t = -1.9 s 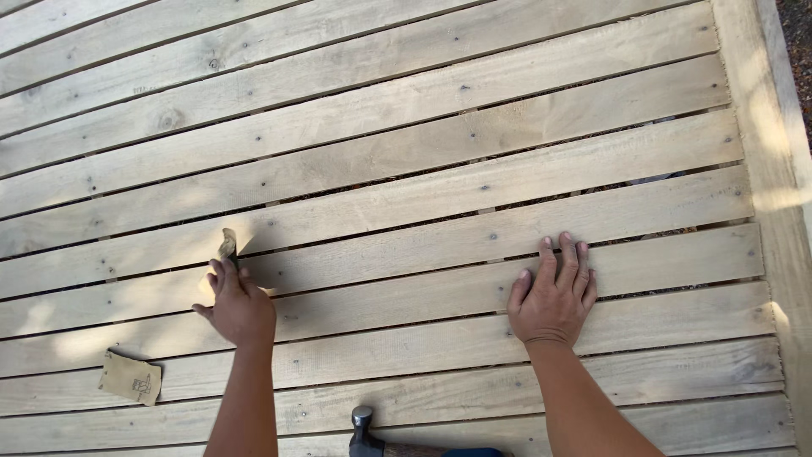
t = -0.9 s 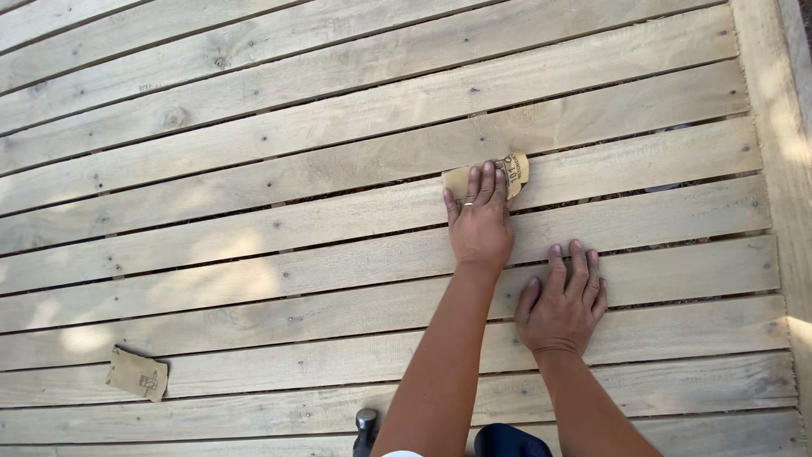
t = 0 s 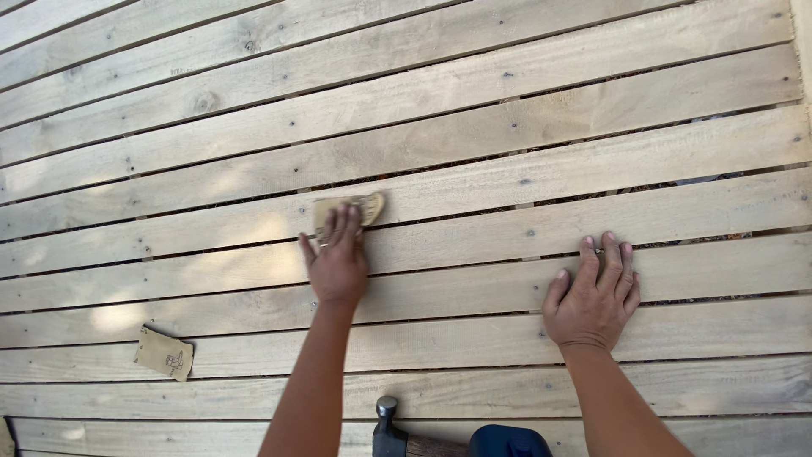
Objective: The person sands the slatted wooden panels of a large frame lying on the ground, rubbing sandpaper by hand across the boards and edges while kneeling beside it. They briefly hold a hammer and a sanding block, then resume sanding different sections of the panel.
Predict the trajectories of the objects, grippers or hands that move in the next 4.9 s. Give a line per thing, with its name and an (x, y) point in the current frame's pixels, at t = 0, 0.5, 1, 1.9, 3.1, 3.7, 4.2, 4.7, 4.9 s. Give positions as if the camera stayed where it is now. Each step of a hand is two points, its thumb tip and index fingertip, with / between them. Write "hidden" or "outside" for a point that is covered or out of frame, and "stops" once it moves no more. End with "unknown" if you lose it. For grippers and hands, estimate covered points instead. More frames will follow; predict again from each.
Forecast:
tan sandpaper sheet with dark grit side: (348, 212) (559, 180) (462, 179) (380, 178) (603, 176) (615, 175) (593, 162) (770, 143) (562, 172)
left hand: (354, 233)/(357, 206) (545, 213)/(563, 183) (470, 200)/(471, 176) (386, 200)/(392, 176) (610, 208)/(610, 170) (433, 243)/(408, 210) (432, 250)/(405, 215) stops
right hand: (562, 274)/(586, 241) (565, 275)/(589, 240) (560, 274)/(585, 240) (561, 271)/(586, 236) (544, 275)/(595, 239) (549, 245)/(588, 198) (557, 176)/(562, 152) (724, 147)/(731, 122) (539, 185)/(539, 163)

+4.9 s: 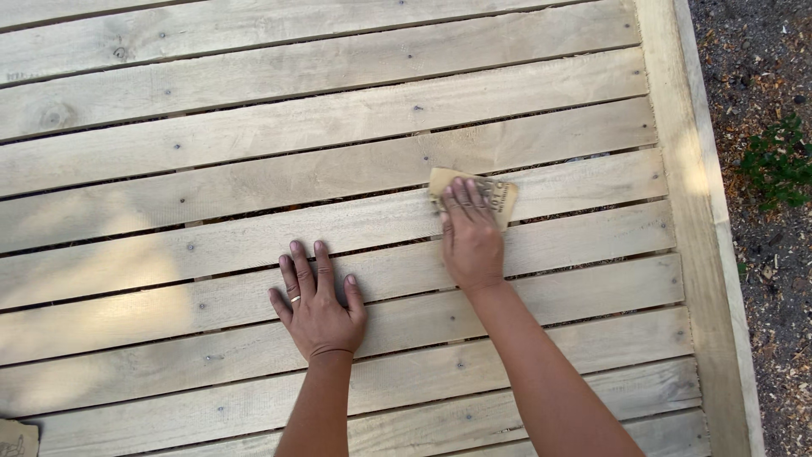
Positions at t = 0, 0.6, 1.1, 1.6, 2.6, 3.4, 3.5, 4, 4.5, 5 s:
tan sandpaper sheet with dark grit side: (473, 197) (479, 211) (503, 203) (544, 187) (343, 211) (564, 185) (543, 189) (531, 179) (397, 166) (474, 182)
left hand: (347, 279)/(318, 242) (340, 279)/(312, 242) (341, 280)/(316, 244) (342, 278)/(325, 241) (345, 272)/(301, 240) (348, 269)/(307, 236) (349, 270)/(307, 237) (350, 268)/(300, 242) stops
right hand: (453, 208)/(452, 188) (468, 240)/(457, 218) (500, 234)/(487, 208) (537, 211)/(527, 185) (351, 242)/(334, 221) (540, 201)/(533, 179) (515, 202)/(515, 178) (508, 196)/(498, 175) (404, 196)/(385, 181) (478, 212)/(459, 196)

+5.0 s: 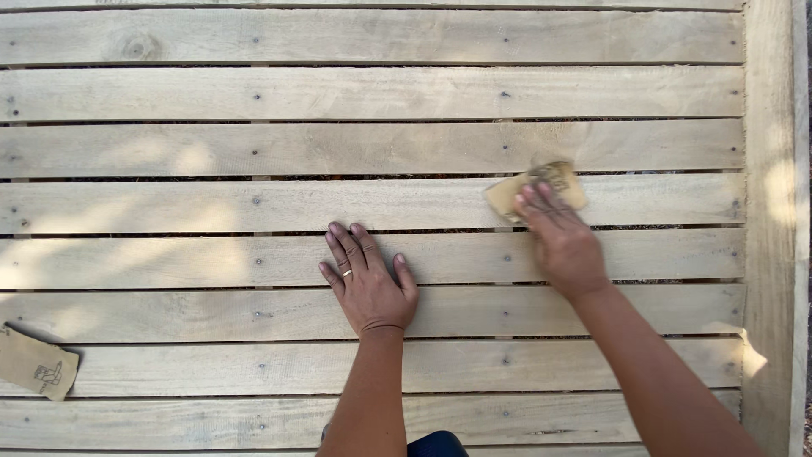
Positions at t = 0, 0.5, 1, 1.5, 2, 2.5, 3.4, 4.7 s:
tan sandpaper sheet with dark grit side: (537, 192) (448, 206) (472, 209) (605, 397) outside outside outside hidden
left hand: (395, 257)/(351, 224) (391, 260)/(347, 227) (389, 249)/(347, 218) (429, 444)/(410, 390) outside outside unknown
right hand: (536, 223)/(519, 204) (459, 236)/(444, 218) (457, 232)/(457, 206) (613, 410)/(604, 393) outside/(588, 434) outside outside outside

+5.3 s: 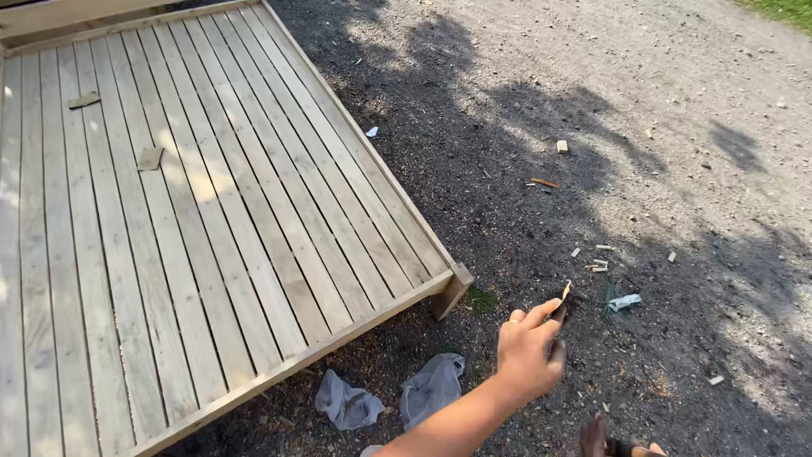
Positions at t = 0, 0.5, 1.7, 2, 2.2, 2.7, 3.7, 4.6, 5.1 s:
tan sandpaper sheet with dark grit side: (561, 308) (506, 186) (337, 91) (316, 93) (301, 115) (300, 159) (303, 203) (302, 211) (297, 218)
claw hammer with wooden handle: (609, 444) (572, 250) (393, 78) (345, 71) (308, 85) (263, 122) (216, 188) (208, 189) (204, 216)
left hand: (559, 354)/(560, 335) (516, 206)/(506, 187) (359, 88)/(338, 87) (334, 91)/(319, 93) (311, 113)/(306, 114) (298, 157)/(297, 177) (301, 209)/(309, 219) (302, 218)/(309, 229) (302, 225)/(306, 230)
right hand: (585, 400)/(564, 395) (562, 228)/(550, 235) (388, 84)/(388, 91) (358, 85)/(333, 69) (330, 89)/(304, 72) (273, 123)/(272, 124) (223, 190)/(230, 189) (213, 192)/(223, 191) (214, 217)/(222, 215)

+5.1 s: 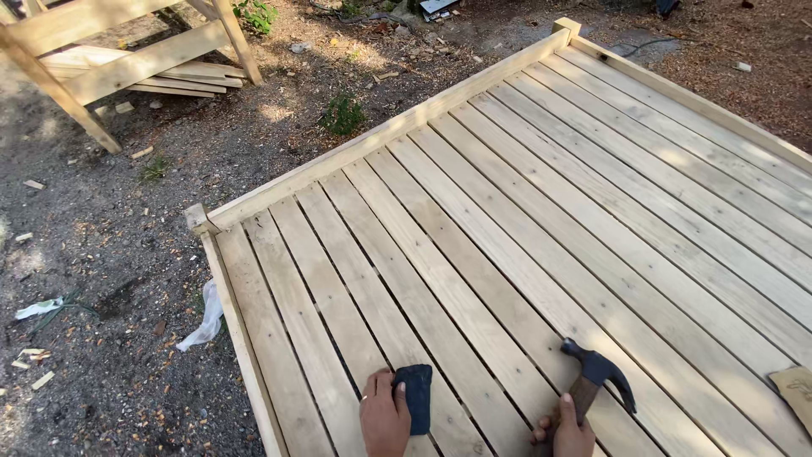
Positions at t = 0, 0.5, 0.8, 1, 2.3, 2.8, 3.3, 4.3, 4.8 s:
tan sandpaper sheet with dark grit side: (412, 397) (480, 403) (485, 383) (486, 382) (406, 276) (398, 297) (406, 303) (394, 316) (489, 335)
claw hammer with wooden handle: (584, 391) (633, 326) (605, 342) (634, 320) (489, 188) (525, 194) (482, 219) (531, 247) (704, 295)
left hand: (398, 377)/(392, 371) (466, 383)/(458, 382) (467, 367)/(458, 366) (468, 363)/(461, 365) (389, 284)/(385, 287) (384, 306)/(379, 307) (388, 309)/(387, 313) (379, 322)/(382, 327) (484, 338)/(473, 338)
right hand: (567, 393)/(559, 407) (614, 350)/(628, 361) (595, 357)/(612, 369) (613, 347)/(630, 349) (483, 221)/(499, 211) (519, 223)/(528, 240) (483, 238)/(499, 239) (529, 268)/(533, 288) (674, 340)/(686, 350)

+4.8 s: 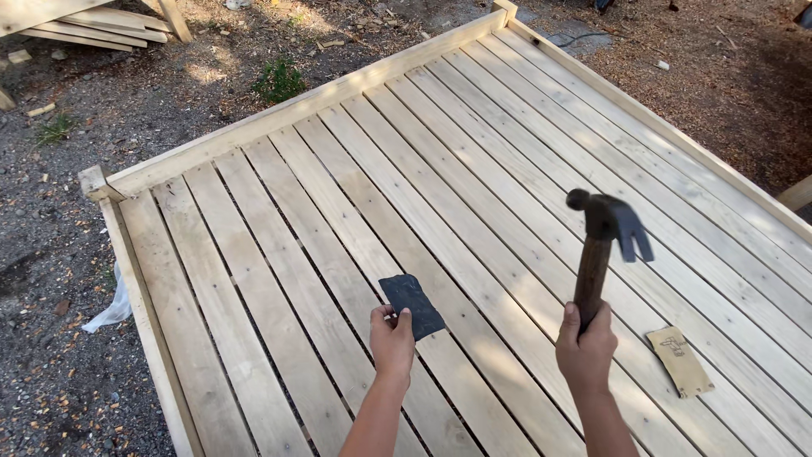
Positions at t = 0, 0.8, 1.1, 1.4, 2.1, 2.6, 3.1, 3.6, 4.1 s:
tan sandpaper sheet with dark grit side: (411, 306) (448, 346) (476, 321) (452, 313) (485, 373) (343, 172) (473, 347) (320, 137) (454, 318)
claw hammer with wooden handle: (594, 264) (584, 303) (584, 303) (584, 303) (584, 303) (584, 303) (584, 303) hidden hidden
left hand: (406, 309)/(397, 309) (435, 350)/(432, 352) (401, 355)/(399, 356) (360, 341)/(358, 336) (342, 301)/(334, 285) (333, 281)/(309, 261) (330, 275)/(308, 258) (319, 261)/(291, 241) (315, 257)/(291, 239)
right hand: (567, 304)/(578, 313) (484, 356)/(476, 341) (485, 342)/(484, 324) (448, 331)/(448, 304) (496, 398)/(484, 361) (343, 182)/(340, 165) (472, 344)/(459, 322) (320, 145)/(318, 131) (449, 315)/(439, 297)

